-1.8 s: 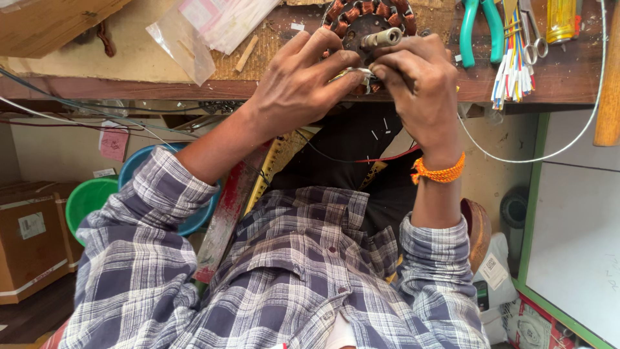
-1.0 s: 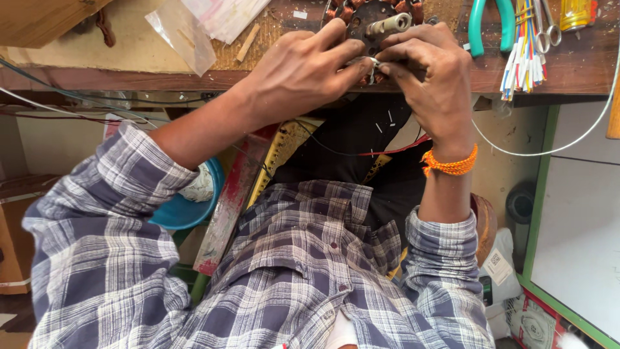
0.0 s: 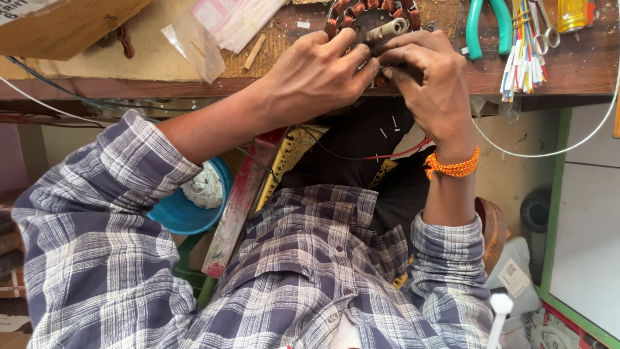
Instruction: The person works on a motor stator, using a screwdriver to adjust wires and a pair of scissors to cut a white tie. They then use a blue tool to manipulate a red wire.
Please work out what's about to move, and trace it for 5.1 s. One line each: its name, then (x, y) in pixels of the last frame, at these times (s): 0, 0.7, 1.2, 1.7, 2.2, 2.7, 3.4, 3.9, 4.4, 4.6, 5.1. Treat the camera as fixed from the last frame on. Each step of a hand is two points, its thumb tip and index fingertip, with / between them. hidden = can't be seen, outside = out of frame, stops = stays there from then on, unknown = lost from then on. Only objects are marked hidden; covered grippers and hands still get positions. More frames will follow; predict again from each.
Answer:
motor stator with copper coils and lead wires: (373, 32) (373, 35) (375, 37) (377, 38) (373, 40) (376, 43) (373, 40) (372, 41) (372, 41) (372, 42) (369, 46)
left hand: (352, 76)/(362, 57) (357, 87)/(379, 66) (353, 81)/(361, 67) (357, 83)/(369, 70) (354, 82)/(357, 73) (361, 85)/(371, 72) (359, 84)/(355, 77) (357, 86)/(358, 84) (354, 86)/(364, 72) (348, 89)/(364, 74) (349, 89)/(362, 76)
right hand: (390, 71)/(387, 60) (391, 72)/(389, 58) (386, 75)/(386, 69) (386, 70)/(408, 33) (382, 71)/(391, 44) (389, 76)/(391, 68) (390, 77)/(388, 63) (388, 76)/(387, 64) (375, 79)/(383, 71) (379, 80)/(385, 74) (550, 98)/(544, 102)

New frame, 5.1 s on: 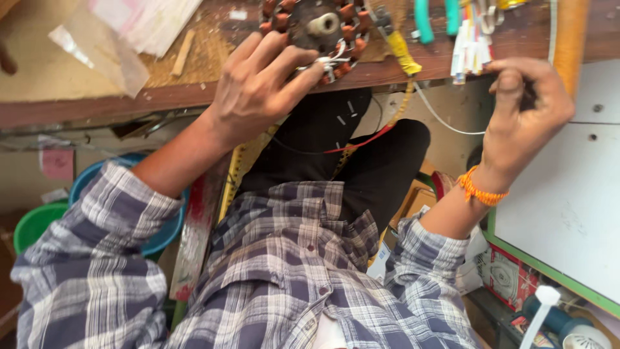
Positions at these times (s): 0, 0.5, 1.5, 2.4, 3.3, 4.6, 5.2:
white cable tie: (537, 319) (537, 319) (396, 273) (383, 113) (400, 266) (469, 297) (469, 297)
left hand: (301, 77)/(313, 63) (323, 77)/(324, 61) (318, 75)/(322, 60) (322, 74)/(321, 58) (313, 75)/(318, 39) (290, 70)/(287, 51) (311, 73)/(294, 60)
right hand: (505, 72)/(497, 72) (480, 21)/(470, 33) (408, 336)/(417, 321) (364, 135)/(382, 140) (421, 273)/(408, 265) (486, 189)/(462, 165) (394, 145)/(379, 135)

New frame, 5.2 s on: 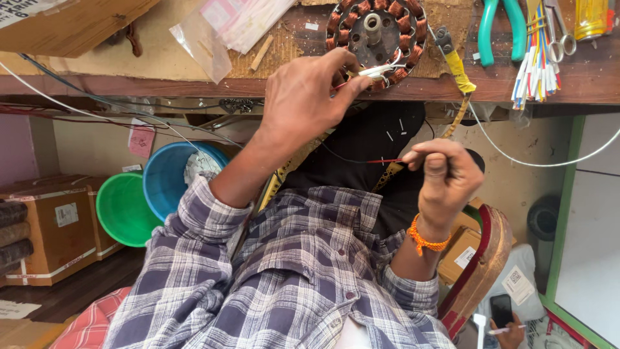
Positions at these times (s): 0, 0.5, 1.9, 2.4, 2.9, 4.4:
left hand: (362, 82)/(348, 70) (362, 75)/(348, 65) (357, 79)/(355, 26) (365, 74)/(366, 36) (361, 76)/(398, 58) (366, 76)/(367, 20)
right hand: (431, 155)/(419, 147) (430, 170)/(411, 152) (437, 140)/(421, 138) (444, 148)/(430, 137) (450, 156)/(436, 140) (381, 74)/(394, 49)

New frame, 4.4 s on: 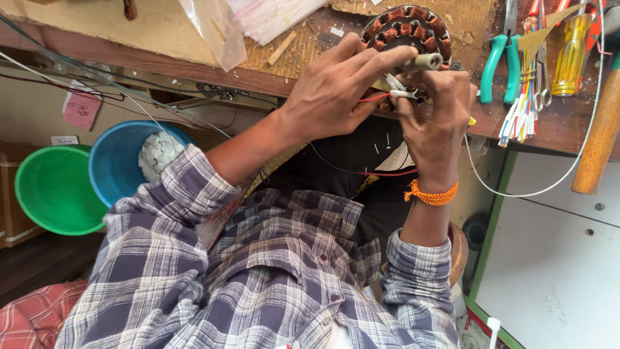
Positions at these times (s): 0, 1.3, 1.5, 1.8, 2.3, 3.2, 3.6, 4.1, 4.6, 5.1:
left hand: (384, 94)/(409, 45) (394, 103)/(403, 97) (390, 107)/(399, 95) (383, 100)/(386, 92) (376, 102)/(385, 91) (397, 106)/(408, 86) (398, 104)/(407, 89) (384, 92)/(386, 75) (391, 81)/(389, 74) (395, 87)/(398, 77)
right hand: (394, 93)/(417, 74) (413, 92)/(420, 87) (411, 92)/(419, 87) (411, 96)/(417, 86) (408, 93)/(416, 86) (420, 97)/(444, 85) (405, 96)/(418, 85) (411, 85)/(419, 83) (412, 84)/(417, 84) (411, 88)/(419, 77)

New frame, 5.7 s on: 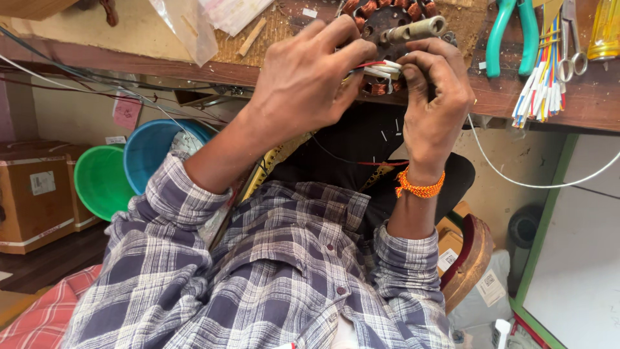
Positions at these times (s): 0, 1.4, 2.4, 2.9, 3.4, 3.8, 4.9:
left hand: (358, 76)/(368, 48) (368, 78)/(370, 49) (369, 84)/(395, 59) (369, 83)/(373, 69) (368, 81)/(372, 70) (373, 81)/(376, 66) (354, 80)/(360, 70)
right hand: (402, 59)/(407, 56) (389, 73)/(398, 60) (394, 67)/(400, 59) (379, 76)/(389, 66) (391, 69)/(400, 66) (393, 69)/(402, 55) (395, 76)/(394, 69)

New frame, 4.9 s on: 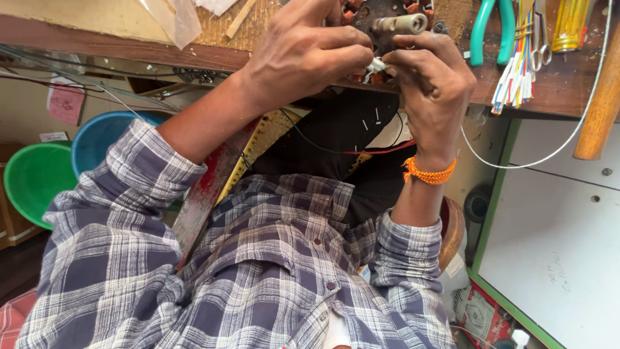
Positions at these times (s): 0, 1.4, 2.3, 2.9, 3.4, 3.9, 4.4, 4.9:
motor stator with copper coils and lead wires: (386, 25) (376, 24) (377, 21) (379, 21) (374, 21) (374, 23) stops
white cable tie: (520, 340) (447, 317) (421, 123) (398, 125) (362, 108) (359, 95) (380, 44) (387, 24)
left hand: (349, 66)/(356, 56) (357, 61)/(369, 53) (362, 67)/(367, 55) (370, 67)/(370, 54) (370, 70)/(366, 53) (369, 71)/(363, 56) (368, 74)/(365, 54) (367, 74)/(368, 52)
right hand: (389, 63)/(390, 55) (484, 330)/(495, 321) (395, 165)/(402, 160) (378, 166)/(399, 159) (334, 143)/(356, 139) (331, 121)/(349, 118) (366, 93)/(375, 85) (380, 57)/(391, 49)

